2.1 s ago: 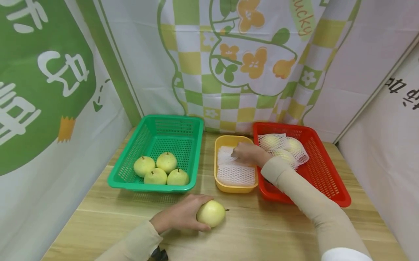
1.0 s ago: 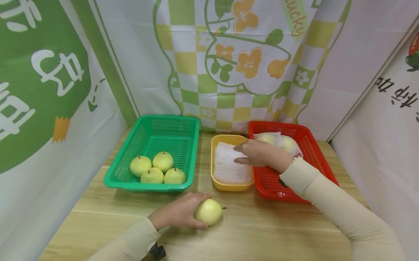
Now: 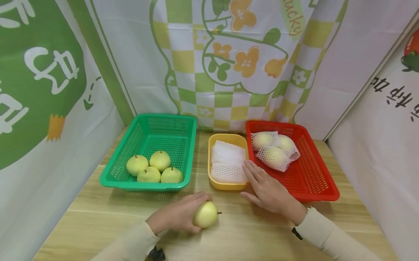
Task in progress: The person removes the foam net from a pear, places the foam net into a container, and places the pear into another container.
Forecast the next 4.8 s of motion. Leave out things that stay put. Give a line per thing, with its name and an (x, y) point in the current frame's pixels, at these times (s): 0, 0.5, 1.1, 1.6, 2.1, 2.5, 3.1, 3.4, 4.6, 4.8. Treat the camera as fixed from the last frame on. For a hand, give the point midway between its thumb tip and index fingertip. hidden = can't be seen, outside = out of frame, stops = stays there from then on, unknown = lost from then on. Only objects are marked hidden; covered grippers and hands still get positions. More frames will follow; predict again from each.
yellow pear: (205, 214) (196, 192) (178, 148) (179, 155) (179, 157) stops
left hand: (201, 212) (196, 192) (177, 149) (177, 157) (179, 157) (178, 157) (178, 147) (181, 160) (188, 179) (188, 179)

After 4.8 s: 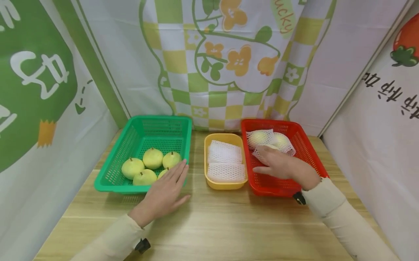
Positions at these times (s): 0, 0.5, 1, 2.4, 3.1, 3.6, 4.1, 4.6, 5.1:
yellow pear: (270, 152) (270, 152) (269, 152) (256, 148) (224, 196) (221, 215) (225, 216) stops
white foam net: (266, 154) (268, 155) (266, 154) (253, 148) (222, 197) (218, 216) (223, 217) stops
right hand: (248, 158) (258, 152) (257, 154) (246, 147) (220, 193) (216, 212) (223, 209) (225, 212) (223, 215)

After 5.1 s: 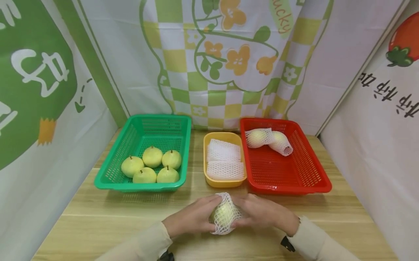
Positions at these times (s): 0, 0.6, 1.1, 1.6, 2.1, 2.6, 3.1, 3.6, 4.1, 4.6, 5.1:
yellow pear: (224, 214) (216, 213) (211, 211) (204, 210) stops
white foam net: (226, 214) (224, 213) (221, 212) (231, 206) (233, 159) (225, 139) (220, 146) (219, 151) (220, 151) (224, 149) (224, 149)
left hand: (215, 214) (209, 212) (209, 209) (202, 207) stops
right hand: (223, 212) (219, 209) (217, 211) (230, 204) (232, 162) (224, 141) (220, 146) (218, 158) (217, 163) (222, 162) (233, 173)

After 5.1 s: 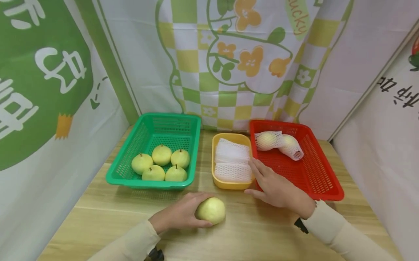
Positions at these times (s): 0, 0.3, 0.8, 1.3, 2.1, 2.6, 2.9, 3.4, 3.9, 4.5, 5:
yellow pear: (211, 211) (211, 212) (191, 176) (159, 138) (154, 140) (153, 145) stops
left hand: (209, 207) (210, 208) (187, 176) (155, 140) (151, 139) (149, 143) (147, 141) (167, 142) (190, 173) unknown

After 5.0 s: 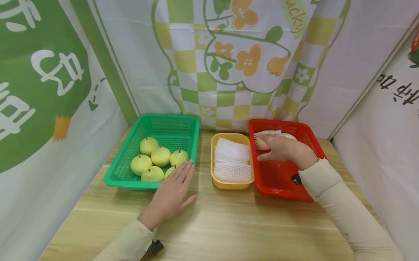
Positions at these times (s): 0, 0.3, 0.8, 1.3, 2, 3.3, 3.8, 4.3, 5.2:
yellow pear: (264, 141) (265, 140) (264, 141) (263, 140) (256, 135) (227, 210) (228, 211) (223, 213) (206, 212)
white foam net: (265, 139) (263, 141) (262, 141) (261, 140) (254, 135) (225, 210) (231, 211) (233, 212) (244, 177)
right hand: (251, 147) (253, 139) (256, 141) (257, 143) (253, 141) (224, 211) (228, 208) (232, 213) (242, 177)

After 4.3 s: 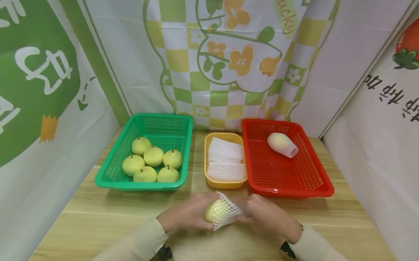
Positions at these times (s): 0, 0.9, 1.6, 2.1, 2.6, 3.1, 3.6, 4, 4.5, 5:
yellow pear: (217, 212) (200, 212) (202, 215) (203, 215) (202, 215) (202, 214) (202, 215) (199, 215) (192, 209) (173, 147)
white foam net: (227, 211) (237, 176) (225, 132) (222, 138) (222, 147) (224, 140) stops
left hand: (213, 208) (197, 209) (198, 211) (199, 212) (198, 212) (198, 211) (198, 213) (195, 215) (190, 207) (173, 148)
right hand: (226, 212) (235, 176) (225, 134) (218, 139) (219, 149) (225, 142) (229, 153) (233, 175) stops

